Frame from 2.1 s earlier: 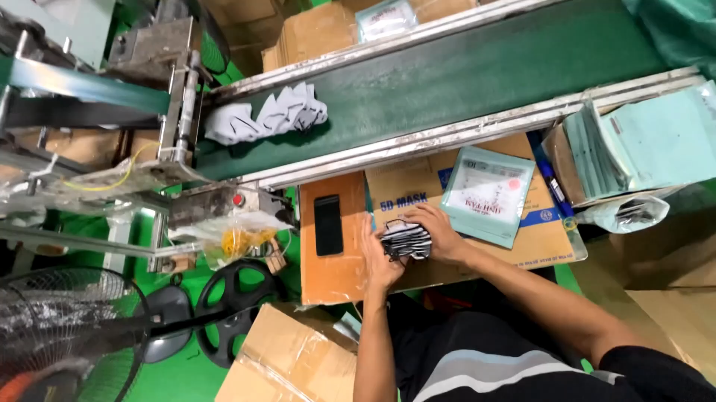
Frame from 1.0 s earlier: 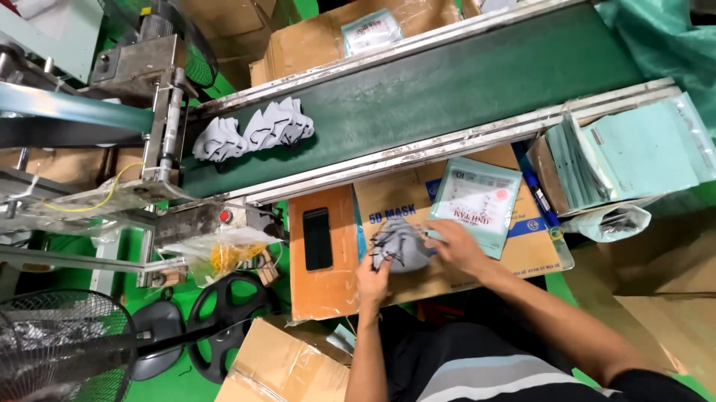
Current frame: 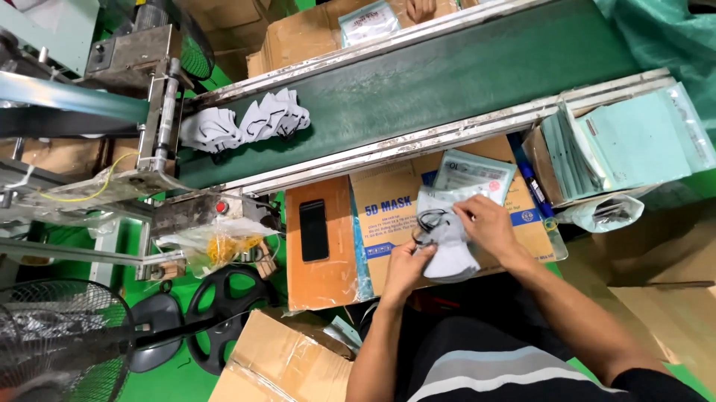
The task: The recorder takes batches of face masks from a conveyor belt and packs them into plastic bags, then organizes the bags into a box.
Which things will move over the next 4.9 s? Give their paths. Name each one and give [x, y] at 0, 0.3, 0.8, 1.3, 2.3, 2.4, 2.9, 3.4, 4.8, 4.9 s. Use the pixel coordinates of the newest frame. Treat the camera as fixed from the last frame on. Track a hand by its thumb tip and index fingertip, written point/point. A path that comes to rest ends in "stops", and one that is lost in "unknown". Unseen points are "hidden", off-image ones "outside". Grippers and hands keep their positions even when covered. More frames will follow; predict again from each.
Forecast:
stack of grey face masks: [445, 246] [434, 239] [442, 251] [436, 222] hidden hidden hidden hidden [467, 176] [585, 56]
teal printed plastic bag: [453, 212] [459, 199] [458, 209] [434, 219] [444, 269] [445, 272] [441, 269] [444, 268] [468, 174] [600, 62]
left hand: [434, 248]/[434, 243] [425, 238]/[419, 230] [421, 254]/[420, 241] [393, 249]/[410, 233] [436, 275]/[435, 268] [435, 274]/[434, 269] [431, 275]/[431, 265] [431, 275]/[432, 266] [366, 256]/[360, 247] [359, 261]/[355, 255]
right hand: [457, 213]/[457, 205] [442, 245]/[438, 234] [448, 245]/[445, 234] [425, 263]/[419, 252] [455, 263]/[453, 256] [453, 267]/[449, 259] [454, 264]/[451, 259] [451, 267]/[447, 262] [515, 169]/[506, 172] [576, 135]/[562, 133]

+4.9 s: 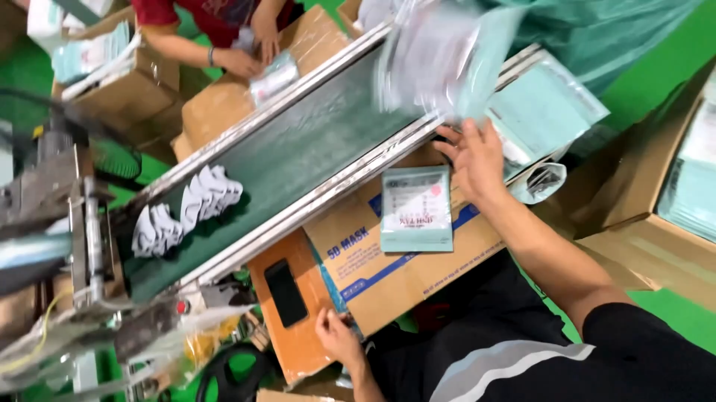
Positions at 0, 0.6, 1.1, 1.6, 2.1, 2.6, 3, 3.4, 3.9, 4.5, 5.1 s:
stack of grey face masks: [210, 194] [210, 194] [263, 161] [315, 176] [378, 278] [370, 278] [370, 267] [345, 281] [380, 272] [418, 269] [415, 279]
teal printed plastic bag: [416, 209] [416, 209] [416, 209] [416, 209] [416, 209] [416, 209] [416, 209] [416, 209] [407, 197] [386, 228] [385, 254]
left hand: [333, 311]/[327, 306] [310, 265]/[292, 260] [275, 181]/[226, 152] [296, 193]/[297, 174] [371, 303]/[347, 281] [374, 294]/[331, 280] [363, 288]/[345, 277] [329, 308]/[327, 292] [351, 294]/[353, 278] [394, 279]/[400, 279] [397, 290]/[391, 281]
right hand: [456, 128]/[447, 128] [403, 236]/[402, 207] [407, 232]/[408, 210] [408, 227]/[410, 199] [377, 278]/[362, 274] [375, 293]/[350, 262] [377, 282]/[363, 246] [433, 226]/[421, 213] [429, 232]/[415, 224] [398, 237]/[400, 234] [397, 277]/[391, 261]

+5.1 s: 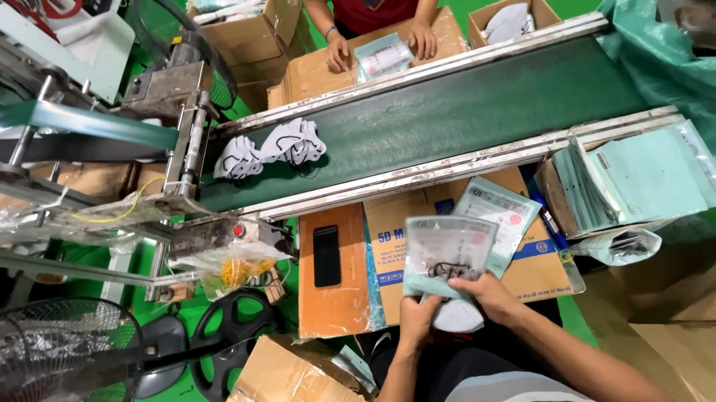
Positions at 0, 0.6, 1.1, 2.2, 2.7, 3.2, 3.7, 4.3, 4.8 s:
stack of grey face masks: [454, 296] [454, 281] [455, 267] hidden hidden hidden hidden [459, 313] [445, 275]
teal printed plastic bag: [447, 257] [477, 234] [454, 247] [458, 287] [459, 310] [461, 305] [465, 302] [457, 306] [449, 273]
left hand: [445, 295]/[440, 285] [450, 299]/[449, 292] [442, 291]/[445, 283] [454, 298]/[453, 283] [456, 317]/[455, 305] [455, 307]/[452, 301] [443, 305]/[444, 298] [425, 301]/[420, 298] [406, 288]/[391, 274]
right hand: [451, 283]/[447, 266] [465, 264]/[461, 252] [458, 278]/[452, 269] [472, 286]/[468, 276] [469, 307]/[467, 297] [472, 301]/[469, 295] [476, 294]/[473, 288] [466, 287]/[463, 281] [481, 243]/[472, 235]

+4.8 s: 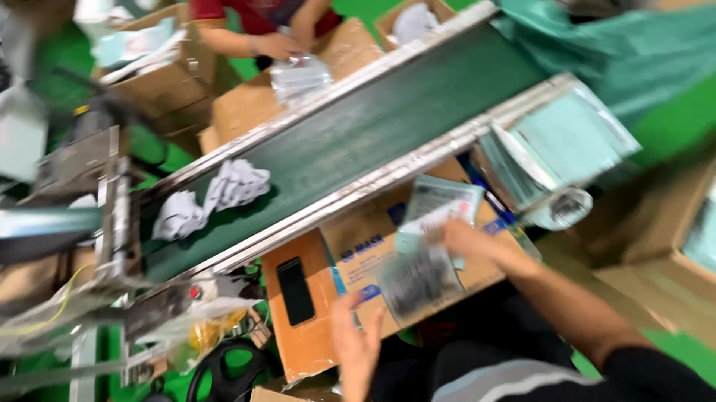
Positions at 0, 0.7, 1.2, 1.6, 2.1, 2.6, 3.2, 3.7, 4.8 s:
stack of grey face masks: [237, 184] [237, 184] [237, 184] [281, 151] [364, 213] [363, 278] [359, 265] [359, 278] [427, 288]
teal printed plastic bag: [441, 212] [441, 212] [441, 212] [441, 212] [441, 212] [441, 212] [441, 212] [440, 217] [405, 234]
right hand: [443, 242]/[432, 236] [429, 227]/[429, 213] [432, 253]/[422, 238] [431, 252]/[422, 237] [414, 249]/[434, 211] [394, 296]/[378, 247] [380, 303]/[368, 238] [447, 260]/[442, 248] [426, 270]/[418, 262]

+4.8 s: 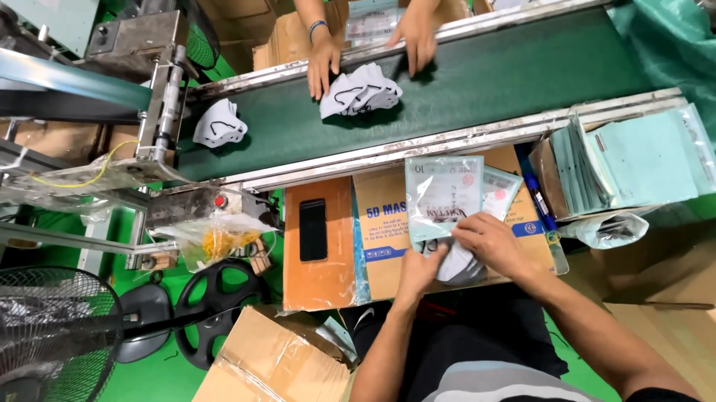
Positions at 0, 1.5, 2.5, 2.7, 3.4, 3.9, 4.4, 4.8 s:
stack of grey face masks: [456, 257] [462, 235] hidden hidden hidden hidden [454, 289] [446, 271]
teal printed plastic bag: [444, 201] [455, 235] [447, 266] [450, 273] [445, 273] [447, 276] [448, 282] [441, 268]
left hand: [441, 246]/[436, 242] [419, 252]/[427, 240] [440, 270]/[438, 260] [440, 270]/[440, 261] [433, 270]/[433, 259] [428, 269]/[428, 261] [412, 267]/[412, 264] [401, 261]/[396, 260]
right hand: [463, 239]/[458, 230] [436, 294]/[430, 285] [457, 263]/[455, 258] [452, 262]/[451, 258] [452, 263]/[449, 259] [452, 257]/[451, 254] [454, 253]/[449, 249] [459, 243]/[452, 238]

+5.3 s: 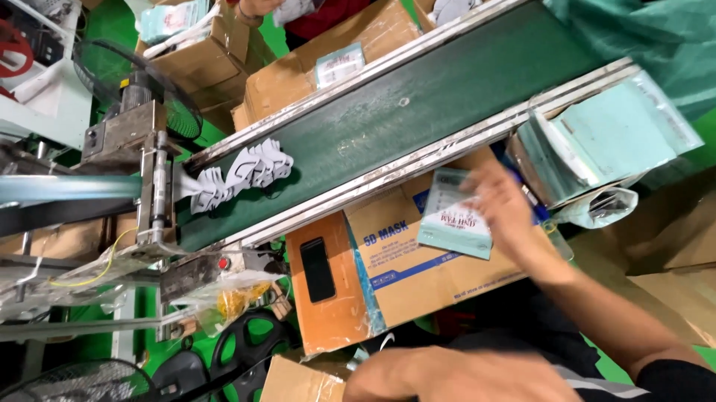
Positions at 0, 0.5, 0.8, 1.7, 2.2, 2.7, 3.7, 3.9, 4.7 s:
stack of grey face masks: [260, 165] [260, 165] [258, 152] [419, 255] [388, 255] [394, 264] [422, 259] [432, 260] [449, 261]
teal printed plastic bag: [456, 214] [456, 214] [456, 214] [456, 214] [456, 214] [456, 214] [447, 202] [452, 208] [430, 217]
left hand: [501, 351]/[470, 290] [364, 174]/[326, 139] [298, 160]/[267, 132] [425, 272]/[432, 245] [399, 265]/[370, 242] [405, 272]/[383, 252] [414, 265]/[409, 249] [425, 265]/[415, 244] [442, 260]/[434, 256]
right hand: [483, 189]/[482, 168] [444, 256]/[441, 237] [444, 257]/[440, 238] [441, 254]/[426, 238] [405, 270]/[394, 222] [412, 288]/[399, 242] [467, 246]/[457, 234] [465, 246]/[456, 236] [462, 241]/[468, 221]

